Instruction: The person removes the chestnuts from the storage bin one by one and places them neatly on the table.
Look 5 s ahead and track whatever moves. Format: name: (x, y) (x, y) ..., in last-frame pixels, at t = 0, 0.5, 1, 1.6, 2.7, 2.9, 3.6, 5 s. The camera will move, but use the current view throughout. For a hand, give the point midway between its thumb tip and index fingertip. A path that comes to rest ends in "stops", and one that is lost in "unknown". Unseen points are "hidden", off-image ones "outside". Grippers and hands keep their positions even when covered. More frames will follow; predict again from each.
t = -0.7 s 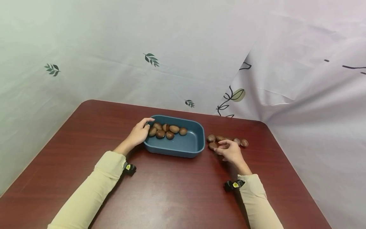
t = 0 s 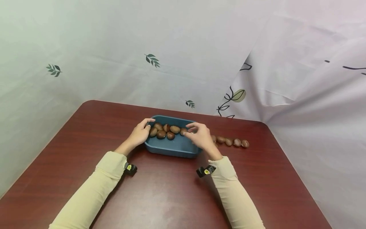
brown chestnut: (170, 135) (170, 135) (170, 135) (171, 136) (219, 138) (222, 142) (222, 148) hidden
right hand: (182, 131) (167, 135) (165, 136) (165, 138) (218, 139) (221, 142) (220, 148) (198, 131)

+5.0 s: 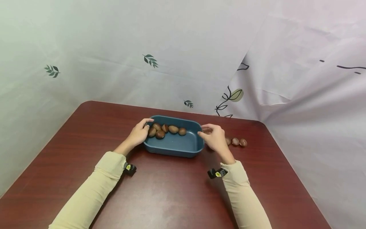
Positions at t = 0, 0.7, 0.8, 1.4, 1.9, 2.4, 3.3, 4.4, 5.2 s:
brown chestnut: (182, 132) (182, 132) (182, 132) (182, 132) (182, 132) (187, 129) (227, 141) (230, 149) (230, 149)
right hand: (197, 130) (178, 130) (177, 130) (177, 133) (177, 133) (182, 129) (224, 139) (228, 148) (214, 134)

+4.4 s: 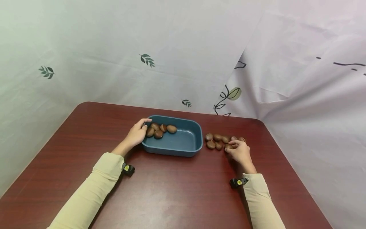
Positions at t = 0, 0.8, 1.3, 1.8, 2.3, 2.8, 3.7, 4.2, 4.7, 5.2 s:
brown chestnut: (158, 134) (158, 134) (158, 134) (158, 134) (158, 133) (158, 134) (158, 135) (188, 130) (217, 135) (236, 143)
right hand: (226, 147) (213, 133) (179, 129) (159, 132) (153, 134) (151, 135) (153, 136) (182, 131) (214, 135) (234, 143)

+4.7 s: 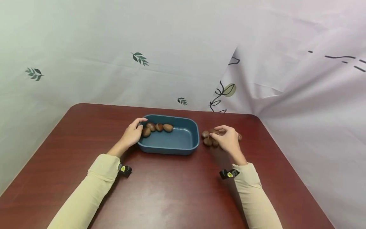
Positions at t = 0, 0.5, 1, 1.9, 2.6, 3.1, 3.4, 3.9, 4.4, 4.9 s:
brown chestnut: (213, 132) (233, 139) (234, 143) stops
right hand: (211, 132) (230, 139) (233, 143) (233, 145) (234, 144) (212, 129) (189, 125) (166, 127) (162, 129) (161, 129)

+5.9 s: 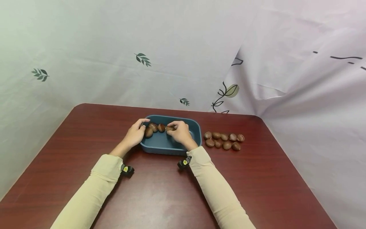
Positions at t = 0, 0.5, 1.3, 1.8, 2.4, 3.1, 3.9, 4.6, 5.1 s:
brown chestnut: (169, 129) (186, 128) (212, 147) (211, 150) stops
right hand: (163, 129) (181, 129) (210, 147) (209, 151) (210, 152) (211, 151) (204, 141) (154, 130) (144, 132)

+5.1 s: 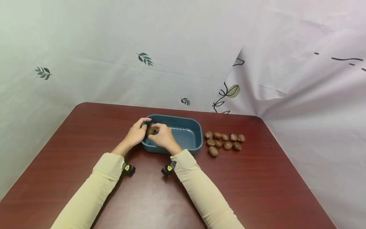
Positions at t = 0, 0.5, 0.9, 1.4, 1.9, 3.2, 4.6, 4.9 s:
brown chestnut: (150, 131) (151, 131) (150, 133) (150, 132) (163, 131) (222, 142) (223, 152) (224, 152)
right hand: (145, 131) (144, 132) (142, 134) (141, 134) (156, 132) (219, 143) (221, 153) (223, 154)

